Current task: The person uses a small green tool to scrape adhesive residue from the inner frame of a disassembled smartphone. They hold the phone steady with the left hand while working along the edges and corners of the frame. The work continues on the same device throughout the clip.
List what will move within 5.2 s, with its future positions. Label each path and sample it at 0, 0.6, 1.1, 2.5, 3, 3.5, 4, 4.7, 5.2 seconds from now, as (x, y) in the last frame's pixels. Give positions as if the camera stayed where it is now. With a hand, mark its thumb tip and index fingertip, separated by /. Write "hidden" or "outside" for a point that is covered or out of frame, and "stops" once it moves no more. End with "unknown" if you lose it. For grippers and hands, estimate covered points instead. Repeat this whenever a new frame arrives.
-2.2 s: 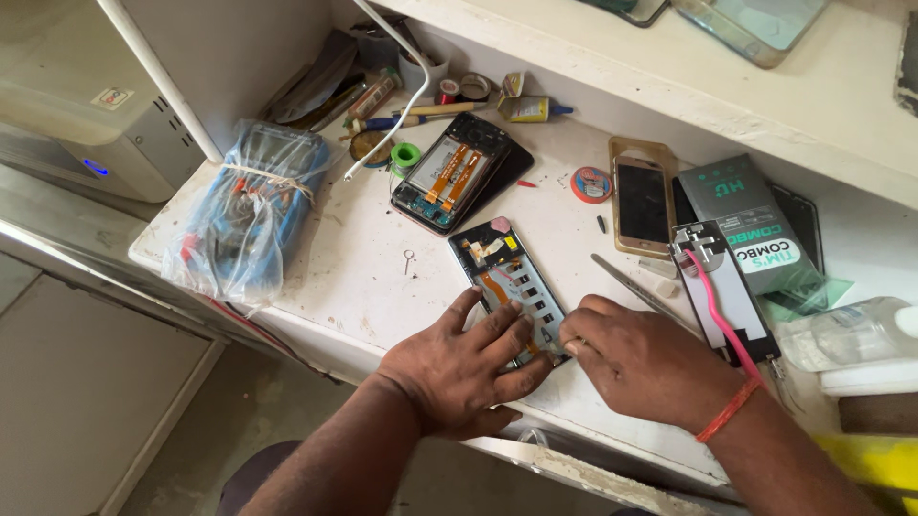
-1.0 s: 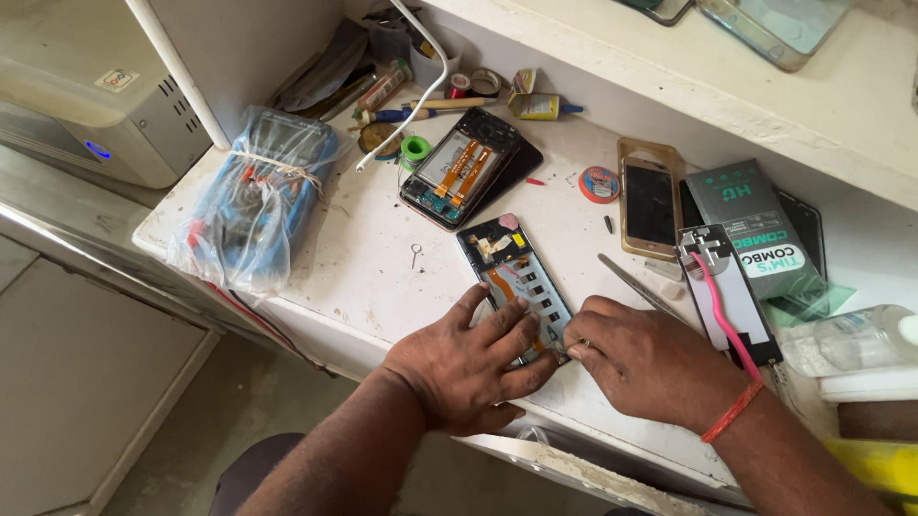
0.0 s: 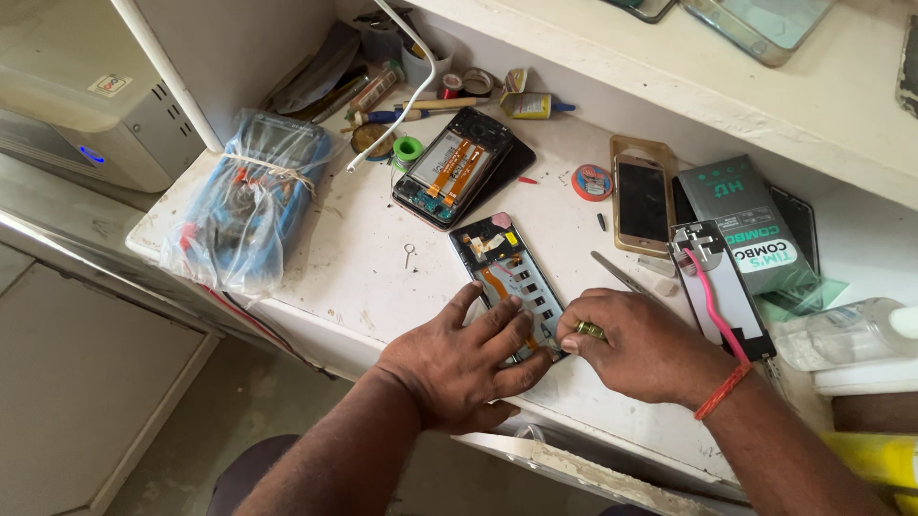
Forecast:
small green scraping tool: (588, 330) (575, 334) (574, 335) (589, 339) (591, 338) (598, 344) (601, 350) (611, 366) (598, 360)
right hand: (563, 345)/(566, 339) (564, 348)/(562, 338) (564, 345)/(569, 338) (571, 347)/(576, 343) (566, 348)/(566, 339) (571, 351)/(570, 345) (577, 355)/(566, 344) (581, 366)/(572, 339) (571, 361)/(560, 346)

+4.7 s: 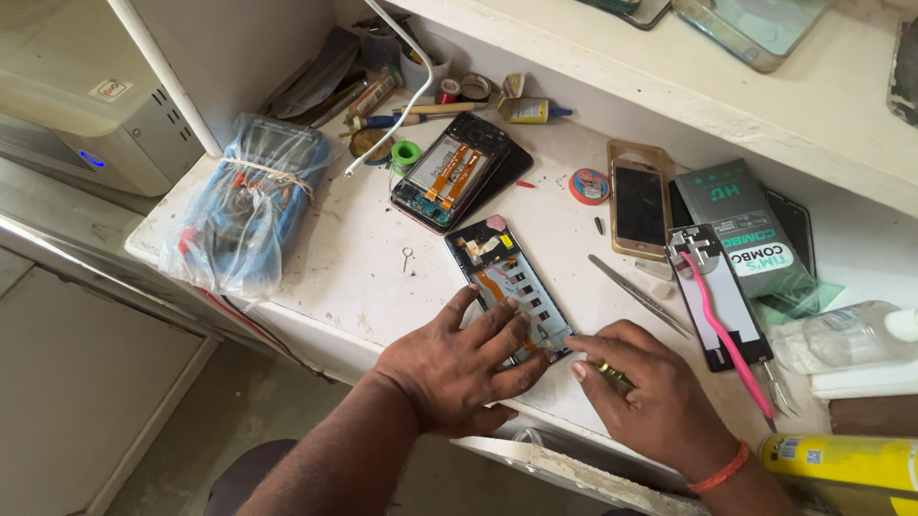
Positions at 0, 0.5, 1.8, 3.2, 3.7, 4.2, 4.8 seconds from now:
small green scraping tool: (608, 370) (596, 363) (600, 363) (585, 338) (591, 338) (604, 336) (593, 341)
right hand: (579, 370)/(569, 342) (568, 364)/(558, 349) (567, 364)/(557, 348) (562, 346)/(559, 338) (567, 348)/(571, 337) (575, 345)/(573, 341) (566, 350)/(566, 349)

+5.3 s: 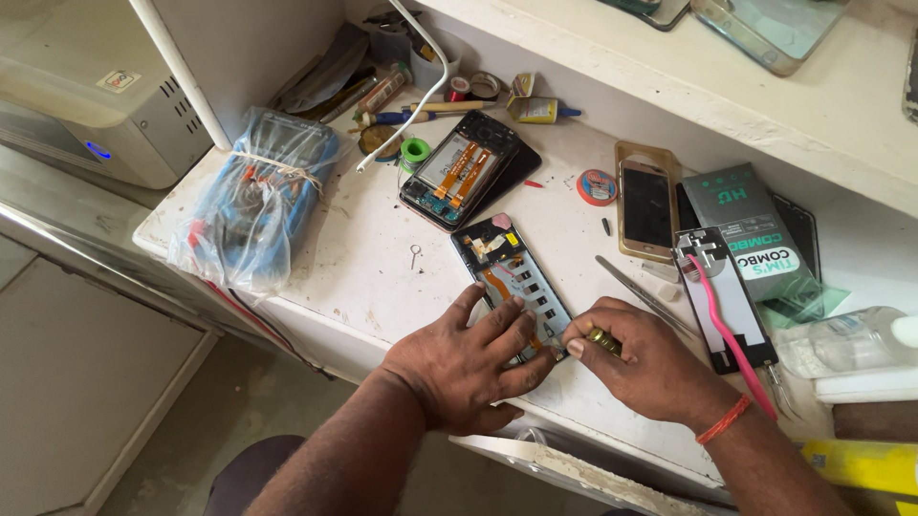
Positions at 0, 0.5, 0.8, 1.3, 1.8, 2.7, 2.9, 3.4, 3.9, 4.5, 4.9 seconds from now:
small green scraping tool: (601, 338) (590, 348) (585, 345) (597, 336) (602, 337) (598, 337) (596, 339) (600, 331) (601, 333) (583, 344) (605, 335)

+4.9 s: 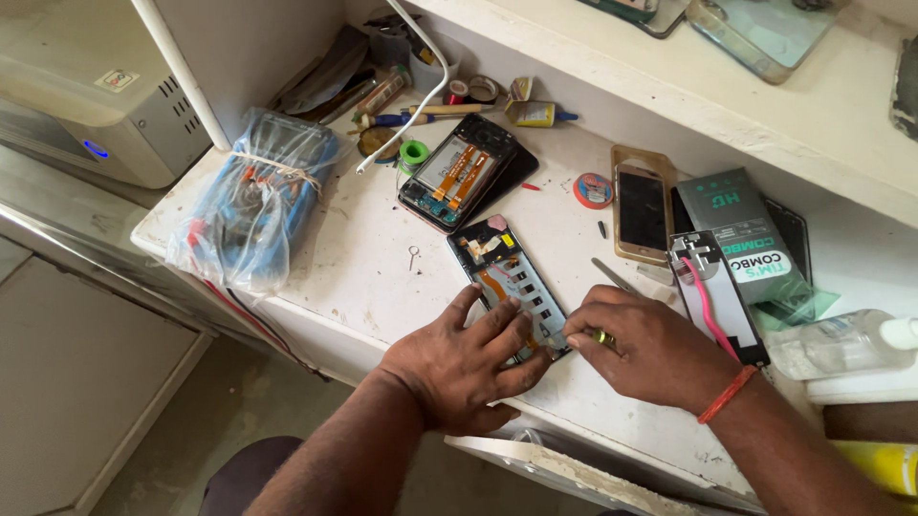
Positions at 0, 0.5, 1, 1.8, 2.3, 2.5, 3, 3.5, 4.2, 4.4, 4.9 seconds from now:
small green scraping tool: (601, 337) (578, 340) (598, 341) (590, 344) (603, 353) (605, 360) (603, 382) (603, 400) (603, 335) (609, 331) (592, 338)
right hand: (576, 345)/(571, 336) (568, 345)/(572, 337) (568, 346)/(571, 340) (566, 347)/(570, 344) (573, 353)/(566, 342) (573, 357)/(567, 347) (572, 369)/(565, 348) (575, 381)/(565, 354) (562, 345)/(568, 341) (571, 337)/(575, 331) (565, 346)/(570, 343)

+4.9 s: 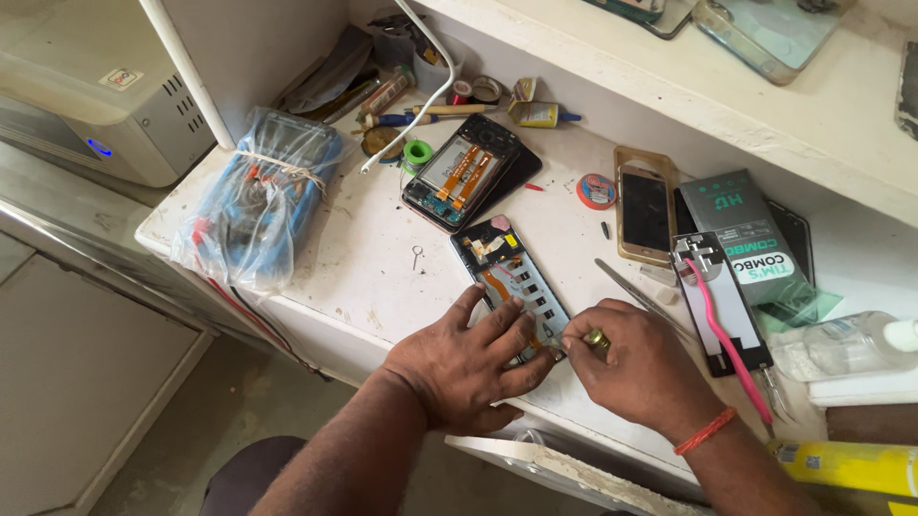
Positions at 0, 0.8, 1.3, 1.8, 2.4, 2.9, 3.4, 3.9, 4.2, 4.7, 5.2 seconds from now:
small green scraping tool: (594, 338) (604, 350) (600, 343) (600, 333) (599, 330) (579, 346) (599, 346) (603, 347) (597, 370) (592, 383) (625, 334)
right hand: (567, 346)/(573, 344) (575, 353)/(580, 348) (571, 349)/(574, 343) (568, 350)/(567, 342) (571, 346)/(573, 339) (572, 354)/(569, 337) (574, 348)/(576, 344) (571, 356)/(570, 347) (566, 365)/(564, 355) (573, 376)/(566, 357) (595, 328)/(599, 310)

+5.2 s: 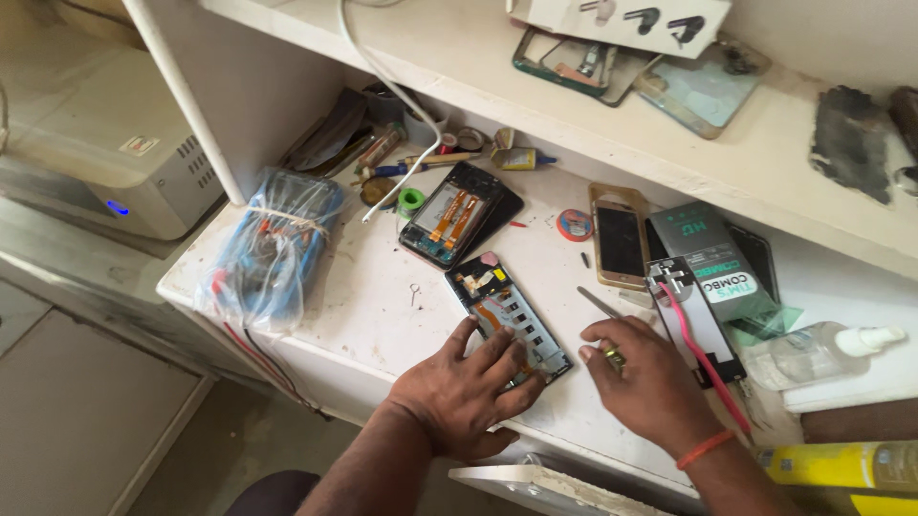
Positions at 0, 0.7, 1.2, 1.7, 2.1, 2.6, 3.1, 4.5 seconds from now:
disassembled smartphone frame with orange flex cable and pink sticker: (508, 322) (499, 320) (504, 322) (521, 312) (520, 324) (548, 293) (522, 321) (519, 324)
small green scraping tool: (612, 355) (570, 353) (566, 337) (592, 339) (583, 362) (623, 326) (591, 360) (607, 434)
left hand: (507, 438)/(538, 372) (504, 438)/(524, 382) (496, 435)/(530, 377) (500, 443)/(539, 370) (500, 440)/(523, 368) (499, 442)/(523, 365) (518, 425)/(515, 367) (520, 430)/(529, 378)
right hand: (584, 351)/(586, 334) (533, 373)/(563, 360) (532, 354)/(564, 343) (549, 357)/(564, 330) (564, 367)/(567, 342) (572, 322)/(577, 331) (546, 360)/(558, 366) (576, 422)/(574, 411)

